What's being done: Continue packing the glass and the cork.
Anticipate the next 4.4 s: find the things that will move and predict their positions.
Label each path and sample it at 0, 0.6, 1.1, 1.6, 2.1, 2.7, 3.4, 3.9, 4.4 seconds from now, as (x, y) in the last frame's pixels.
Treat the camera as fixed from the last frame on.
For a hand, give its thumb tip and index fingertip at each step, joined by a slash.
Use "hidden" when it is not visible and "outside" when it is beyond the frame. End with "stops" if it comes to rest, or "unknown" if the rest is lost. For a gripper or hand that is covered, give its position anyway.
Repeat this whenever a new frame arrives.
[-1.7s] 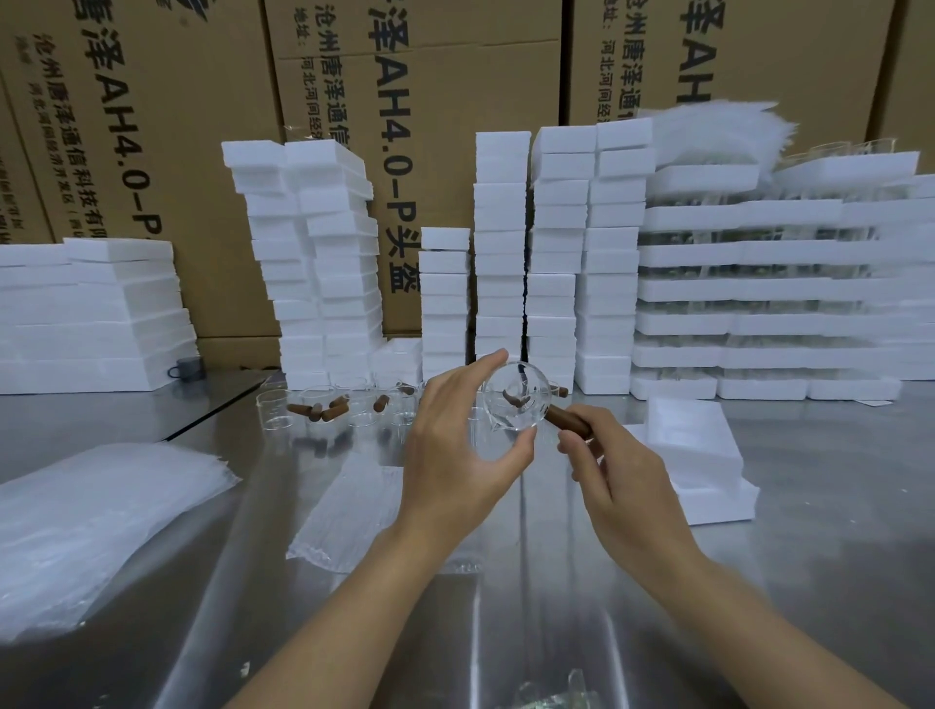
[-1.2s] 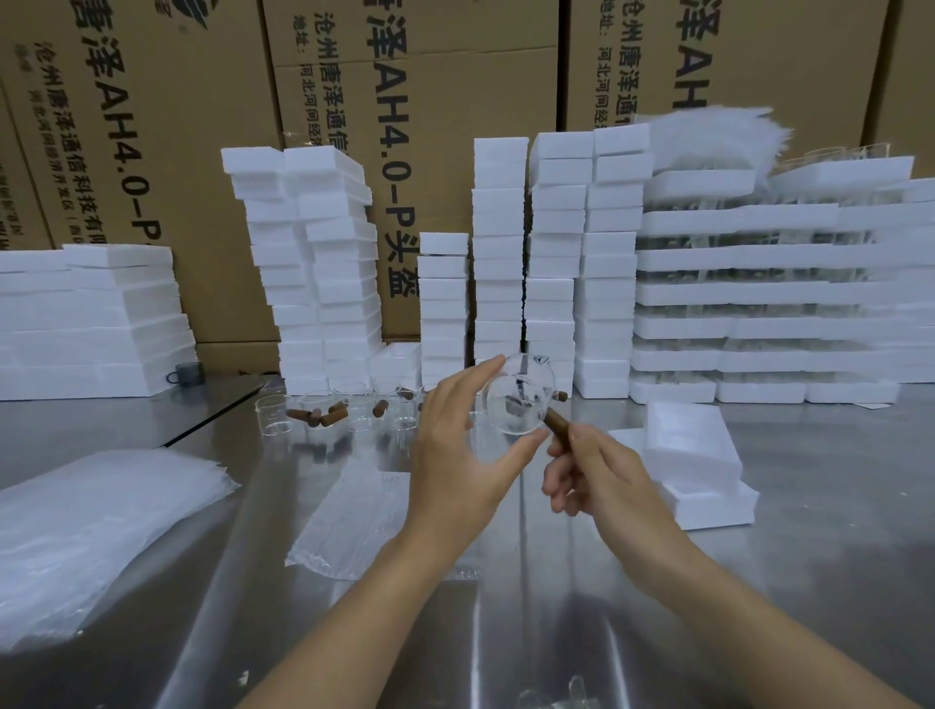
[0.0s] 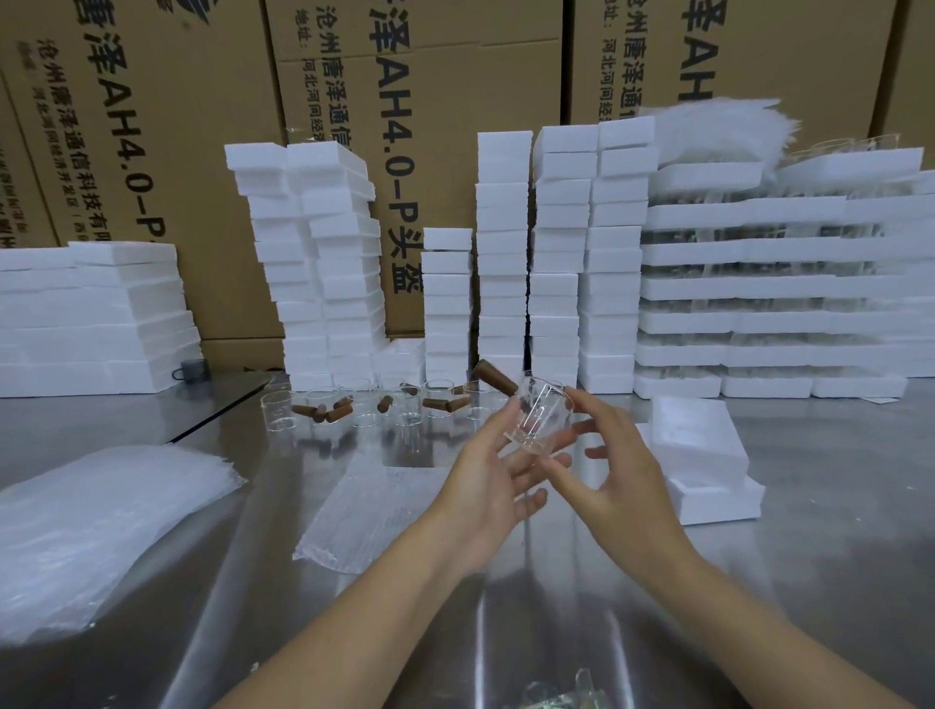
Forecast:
glass cup with wooden handle: (536, 414) (542, 420) (552, 428) (528, 438) (554, 436) (535, 457) (537, 442) (534, 447) (528, 448)
bubble wrap bag: (368, 515) (368, 515) (368, 515) (368, 515) (364, 514) (469, 457) (554, 451) (588, 479) (581, 480)
left hand: (529, 397)/(550, 416) (514, 408)/(542, 444) (529, 407)/(546, 438) (497, 408)/(517, 442) (471, 492)/(451, 504) (526, 433)/(527, 445) (512, 415)/(467, 360) (559, 455)/(525, 402) (536, 434)/(518, 401)
right hand: (543, 458)/(567, 392) (548, 457)/(572, 394) (547, 458)/(572, 390) (558, 449)/(555, 471) (576, 458)/(560, 471) (551, 475)/(539, 499) (552, 484)/(552, 481) unknown

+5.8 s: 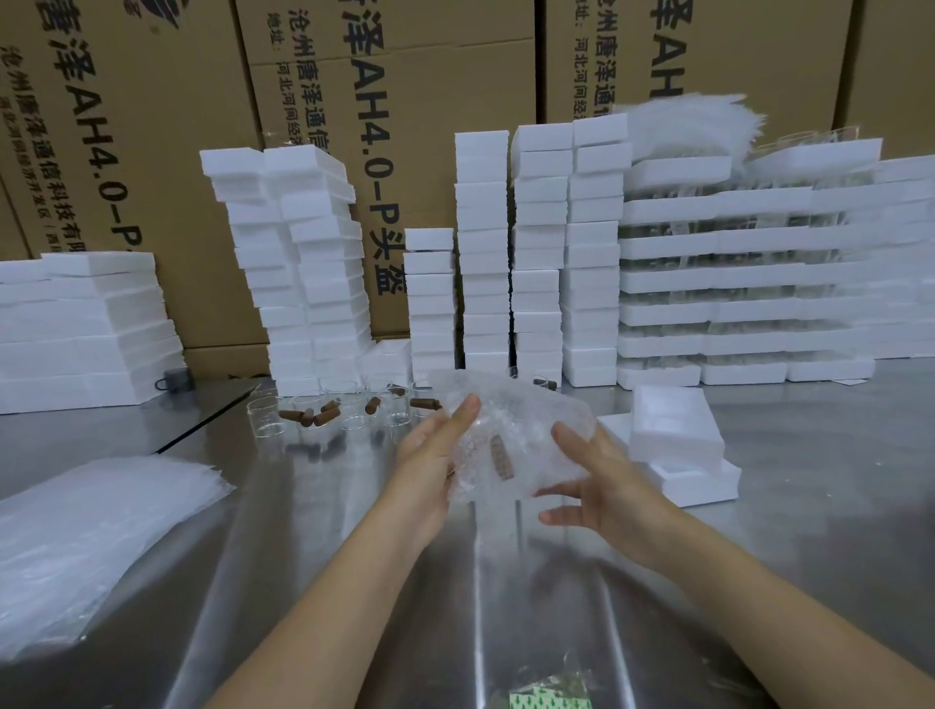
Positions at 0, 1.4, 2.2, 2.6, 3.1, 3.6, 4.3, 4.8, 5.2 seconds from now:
glass cup with wooden handle: (486, 434) (521, 464) (505, 461) (512, 464) (497, 451) (472, 444) (448, 442) (451, 407) (478, 432)
bubble wrap bag: (508, 436) (527, 464) (515, 456) (519, 460) (497, 447) (472, 440) (448, 439) (451, 403) (476, 428)
white foam box base: (675, 425) (675, 425) (675, 425) (675, 425) (675, 425) (675, 425) (706, 427) (508, 479) (517, 492)
left hand: (485, 400)/(485, 406) (541, 500)/(537, 454) (519, 499)/(510, 436) (537, 514)/(531, 458) (526, 493)/(517, 439) (505, 478)/(494, 438) (445, 422)/(450, 425) (482, 406)/(429, 376) (508, 446)/(474, 409)
right hand: (550, 429)/(542, 405) (523, 485)/(533, 434) (528, 475)/(544, 424) (534, 470)/(551, 440) (532, 464)/(526, 447) (553, 457)/(547, 415) (640, 448)/(656, 398) (576, 501)/(552, 480) (566, 497)/(549, 475)

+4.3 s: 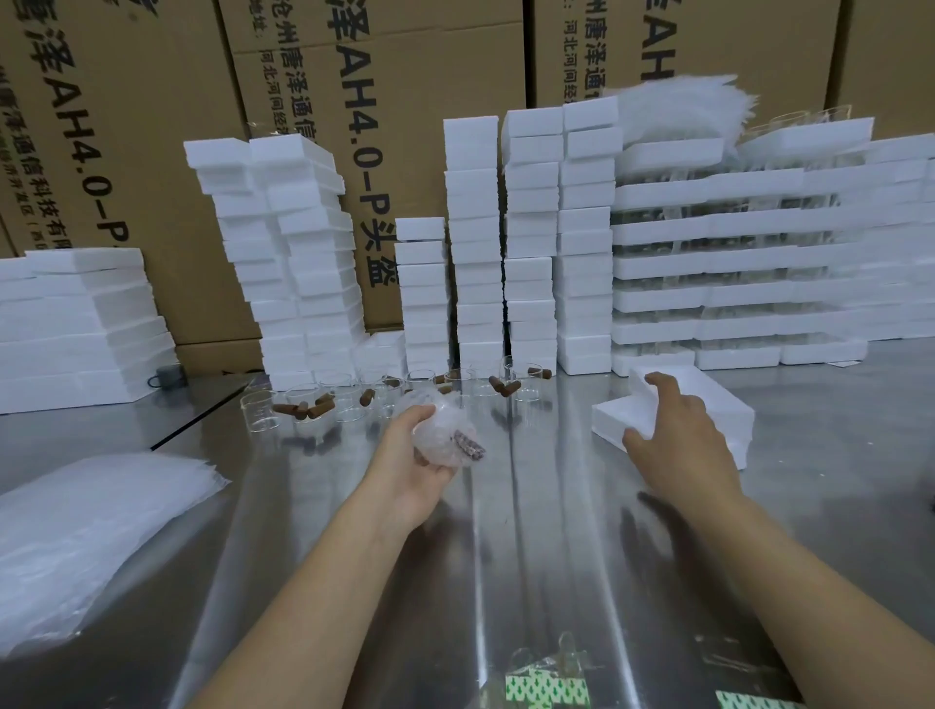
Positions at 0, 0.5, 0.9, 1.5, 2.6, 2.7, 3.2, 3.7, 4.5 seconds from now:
glass cup with wooden handle: (441, 431) (443, 395) (471, 420) (503, 418) (483, 432) (484, 430) (475, 443) (483, 444) (483, 445)
bubble wrap bag: (441, 428) (443, 391) (468, 415) (500, 413) (480, 427) (481, 428) (472, 441) stops
white foam box base: (698, 409) (502, 466) (511, 478) stops
left hand: (438, 411)/(443, 415) (474, 393)/(421, 365) (501, 433)/(467, 397) (521, 427)/(488, 380) (433, 451)/(462, 451) (432, 452)/(460, 451) (434, 430)/(451, 441) (451, 434)/(461, 412) (504, 448)/(477, 413)
right hand: (634, 432)/(649, 382) (570, 486)/(546, 466) (560, 482)/(542, 461) (541, 440)/(549, 456) (510, 429)/(543, 445) (513, 427)/(544, 443) (511, 449)/(539, 460) (519, 452)/(512, 445) (521, 428)/(535, 459)

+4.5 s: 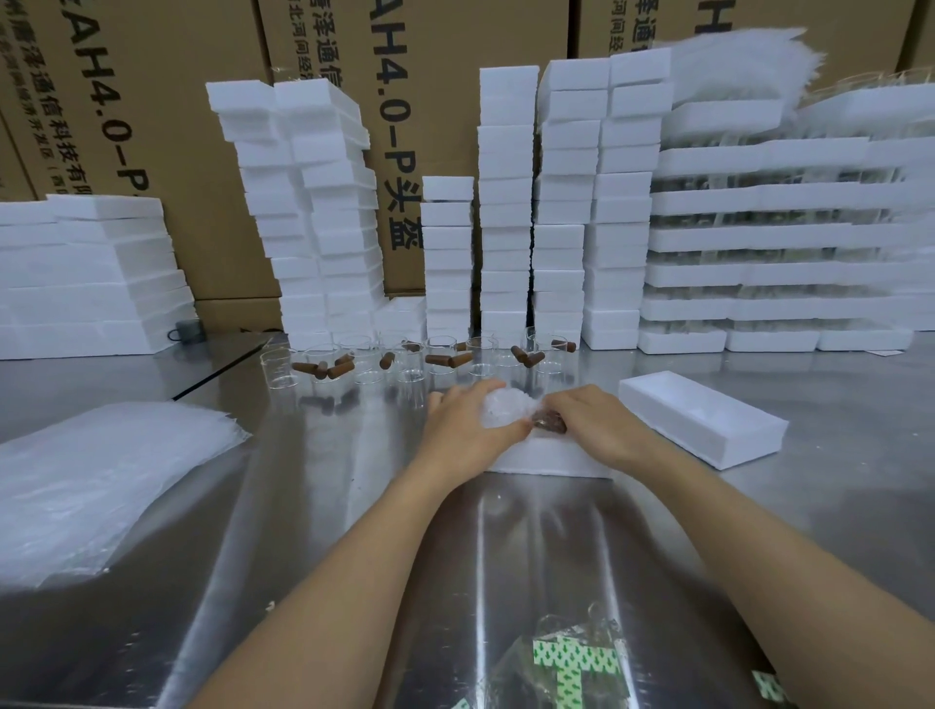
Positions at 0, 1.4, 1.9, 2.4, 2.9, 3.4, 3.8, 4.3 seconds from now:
white foam box lid: (703, 418) (607, 337) (559, 344) (550, 358) (544, 395) (535, 401) (543, 405) (544, 404)
left hand: (530, 417)/(503, 381) (488, 378)/(472, 352) (514, 356)/(478, 322) (502, 360)/(472, 328) (506, 397)/(484, 353) (491, 413)/(480, 374) (497, 390)/(485, 367) (479, 388)/(496, 396)
right hand: (549, 398)/(563, 430) (621, 369)/(614, 349) (553, 376)/(533, 363) (623, 327)/(594, 368) (599, 377)/(607, 405) (585, 375)/(594, 397) (588, 382)/(600, 377) (601, 383)/(594, 387)

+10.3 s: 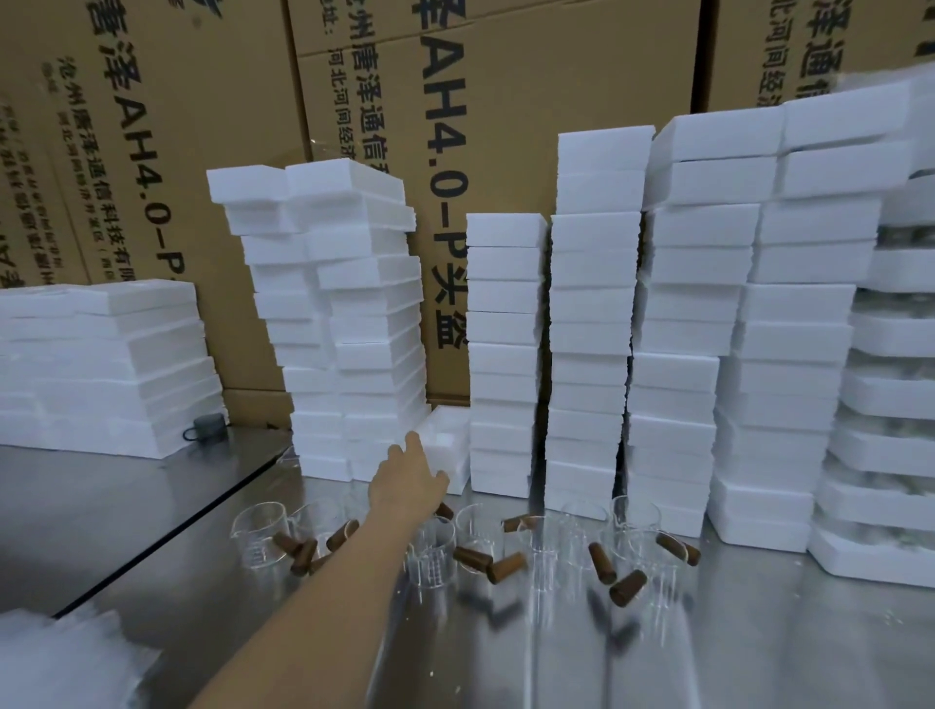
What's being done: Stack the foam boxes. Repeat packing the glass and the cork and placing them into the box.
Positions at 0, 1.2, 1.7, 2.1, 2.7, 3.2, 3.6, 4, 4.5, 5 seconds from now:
pair of white foam box halves: (444, 446) hidden hidden (425, 424) (328, 674) hidden hidden hidden hidden hidden

